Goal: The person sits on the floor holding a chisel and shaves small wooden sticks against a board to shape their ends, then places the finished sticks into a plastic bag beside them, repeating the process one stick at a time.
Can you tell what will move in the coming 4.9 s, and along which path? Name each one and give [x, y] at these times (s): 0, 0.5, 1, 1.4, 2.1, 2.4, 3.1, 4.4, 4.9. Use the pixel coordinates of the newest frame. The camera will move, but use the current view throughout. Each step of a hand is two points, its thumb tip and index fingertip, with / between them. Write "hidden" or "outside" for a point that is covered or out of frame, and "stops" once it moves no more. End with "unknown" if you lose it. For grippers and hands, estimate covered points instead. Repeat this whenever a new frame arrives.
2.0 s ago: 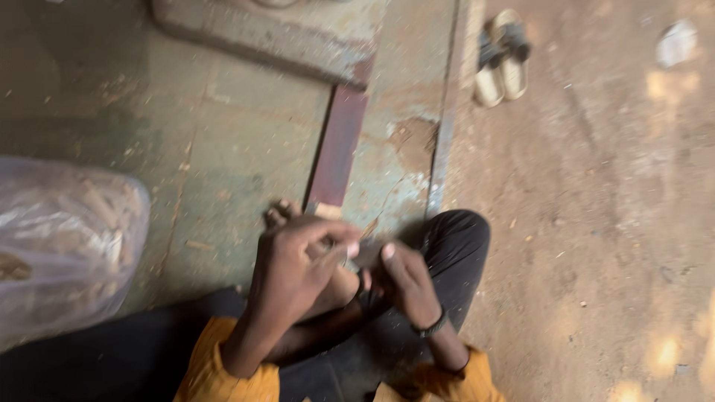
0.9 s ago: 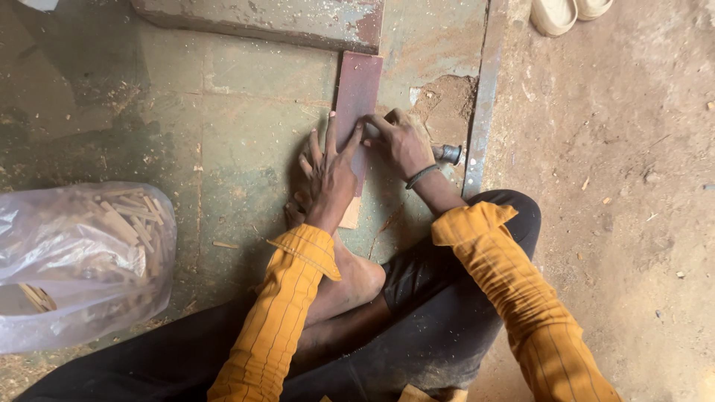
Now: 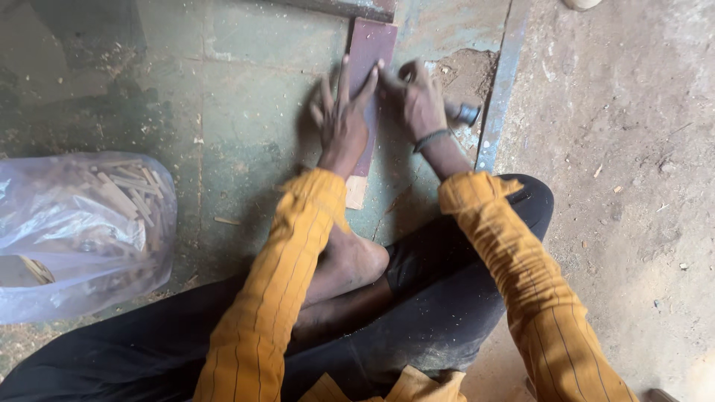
wide steel chisel: [425, 99] [412, 174] [381, 303] [381, 306] [375, 317] [375, 309] [381, 301] [429, 135] [429, 143]
left hand: [347, 119]/[374, 71] [332, 164]/[318, 117] [383, 266]/[377, 247] [358, 248]/[369, 240] [375, 281]/[369, 252] [364, 278]/[351, 269] [367, 268]/[349, 264] [375, 180]/[375, 139] [372, 177]/[376, 137]
right hand: [392, 89]/[377, 63] [385, 157]/[384, 121] [423, 254]/[380, 253] [413, 270]/[372, 273] [406, 273]/[369, 280] [400, 271]/[377, 290] [399, 264]/[381, 290] [379, 132]/[377, 122] [385, 140]/[378, 127]

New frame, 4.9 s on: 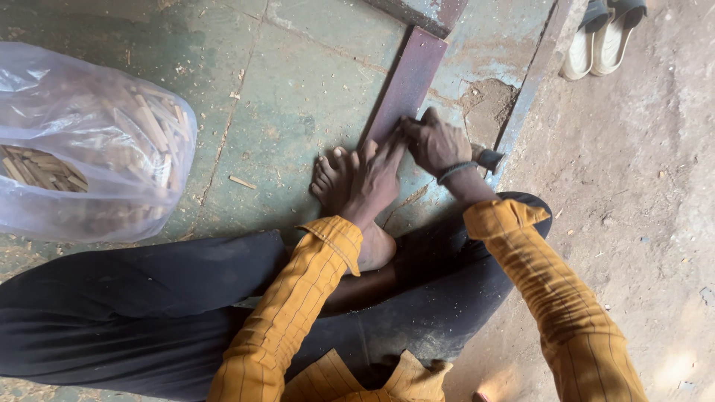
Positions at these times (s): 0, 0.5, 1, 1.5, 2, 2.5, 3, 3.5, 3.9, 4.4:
wide steel chisel: [449, 145] [458, 116] [448, 133] [435, 187] [434, 258] [429, 272] [430, 275] [427, 275] stops
left hand: [388, 167]/[405, 129] [402, 136]/[415, 97] [396, 158]/[405, 124] [378, 195]/[398, 160] [439, 239]/[433, 218] [432, 252]/[432, 246] [442, 254]/[429, 250] [439, 253]/[429, 246] [433, 238]/[426, 241] [439, 258]/[431, 244]
right hand: [410, 135]/[403, 123] [421, 93]/[421, 88] [414, 112]/[410, 100] [395, 170]/[393, 147] [478, 227]/[423, 222] [473, 250]/[415, 244] [470, 253]/[412, 254] [460, 255]/[403, 254] [457, 251]/[398, 242] [456, 255]/[397, 256]

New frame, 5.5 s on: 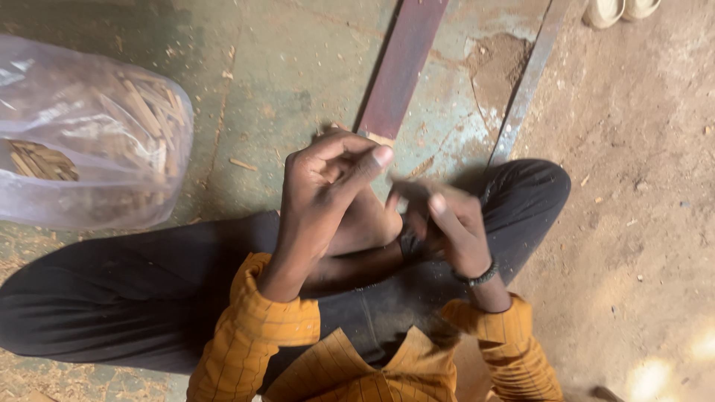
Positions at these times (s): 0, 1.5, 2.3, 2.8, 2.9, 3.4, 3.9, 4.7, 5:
wide steel chisel: [420, 218] [464, 96] [441, 167] [424, 216] [421, 230] [421, 258] [426, 257] [424, 261] [424, 263]
left hand: [383, 157]/[385, 154] [403, 115]/[409, 87] [376, 172]/[392, 124] [389, 170]/[404, 146] [403, 191]/[414, 188] [418, 238]/[417, 234] [425, 244]/[431, 225] [426, 244]/[427, 231] [418, 241]/[423, 238]
right hand: [429, 200]/[398, 181] [418, 70]/[420, 67] [406, 147]/[396, 127] [456, 190]/[409, 186] [455, 202]/[405, 205] [452, 233]/[399, 249] [458, 233]/[408, 248] [452, 246]/[403, 250] [455, 246]/[403, 258]

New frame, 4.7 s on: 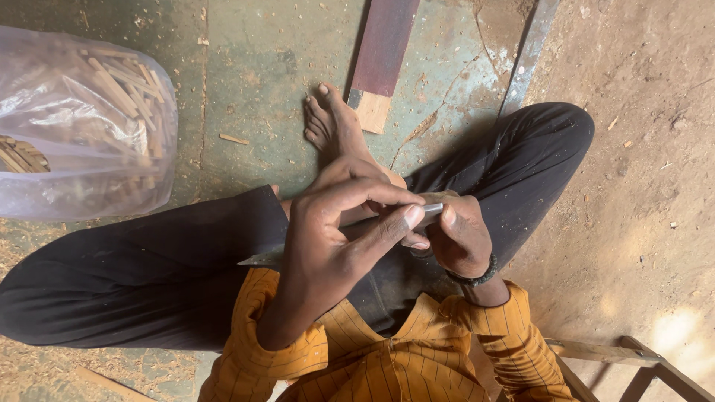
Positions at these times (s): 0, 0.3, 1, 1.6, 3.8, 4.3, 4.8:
wide steel chisel: [420, 228] [420, 230] [428, 240] [428, 209] hidden hidden [453, 99]
long flat wooden strip: [114, 385] [114, 385] [114, 385] [114, 385] [114, 385] [174, 277] [262, 118]
left hand: [416, 211]/[418, 196] [408, 207]/[415, 203] [415, 240]/[421, 212] [317, 132]/[320, 113] [23, 309]/[4, 308] unknown
right hand: [451, 209]/[401, 217] [455, 208]/[400, 225] [467, 229]/[415, 221] [459, 152]/[408, 163] unknown

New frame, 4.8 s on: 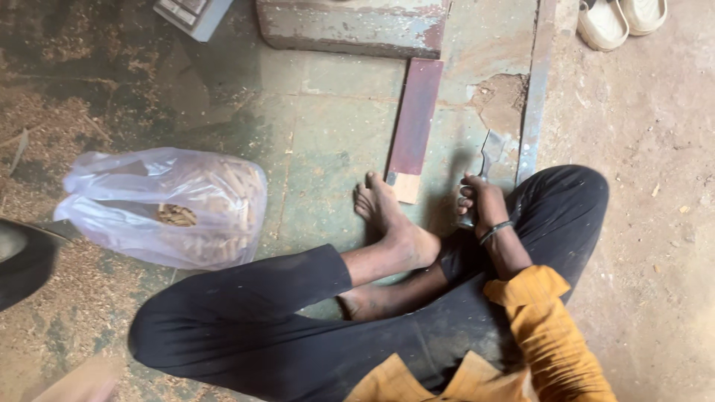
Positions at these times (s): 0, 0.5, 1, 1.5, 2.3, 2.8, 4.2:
wide steel chisel: [480, 182] [483, 179] [478, 182] [481, 181] [481, 166] [467, 151] [437, 115]
long flat wooden strip: [331, 212] [423, 49] [435, 61] stops
left hand: [144, 366]/[137, 359] [395, 55]/[401, 51] [405, 67]/[402, 57] [412, 68]/[413, 63] [422, 83]/[420, 79] [423, 69]/[420, 71] [424, 119]/[441, 86]
right hand: [466, 171]/[465, 180] [468, 179]/[468, 189] [463, 185]/[465, 194] [466, 185]/[467, 193] [466, 179]/[467, 165] [455, 173]/[473, 144] [430, 132]/[442, 96]

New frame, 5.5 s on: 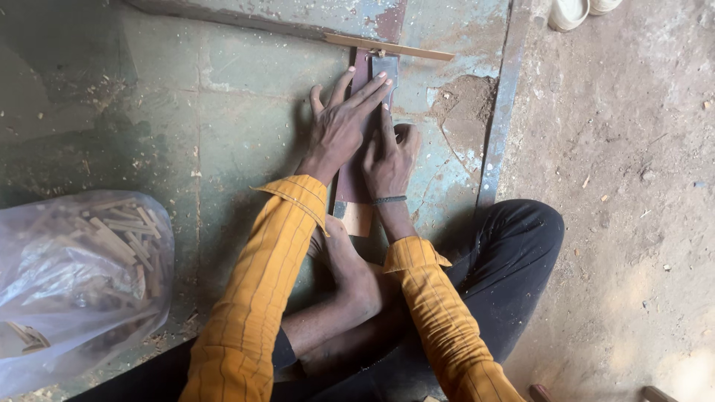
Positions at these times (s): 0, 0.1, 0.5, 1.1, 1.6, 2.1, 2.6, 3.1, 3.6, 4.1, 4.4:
wide steel chisel: [383, 114] [381, 111] [387, 115] [453, 154] [446, 155] [439, 157] [435, 159] [428, 160] [423, 160] [421, 162] [411, 148]
long flat wooden strip: [389, 47] [389, 47] [389, 47] [392, 62] [380, 49] [383, 49] [377, 49] stops
small wooden stick: [380, 55] [380, 55] [380, 55] [380, 55] [380, 55] [380, 55] [380, 55] [380, 55] [396, 72] [398, 60] [397, 64]
left hand: [343, 114]/[390, 78] [344, 114]/[388, 73] [345, 98]/[364, 61] [356, 71]/[370, 53] [344, 53]/[352, 40] [354, 48]/[355, 39] [349, 44]/[347, 41] [351, 50]/[347, 39] [369, 73]/[365, 70] [365, 64]/[364, 54] [371, 55]/[364, 53]
right hand: [371, 138]/[384, 97] [366, 132]/[385, 90] [373, 129]/[399, 96] [453, 173]/[444, 157] [438, 174]/[433, 162] [433, 176]/[428, 164] [430, 178]/[424, 167] [422, 180]/[417, 168] [418, 181]/[413, 169] [414, 182]/[411, 165] [414, 183]/[418, 146]

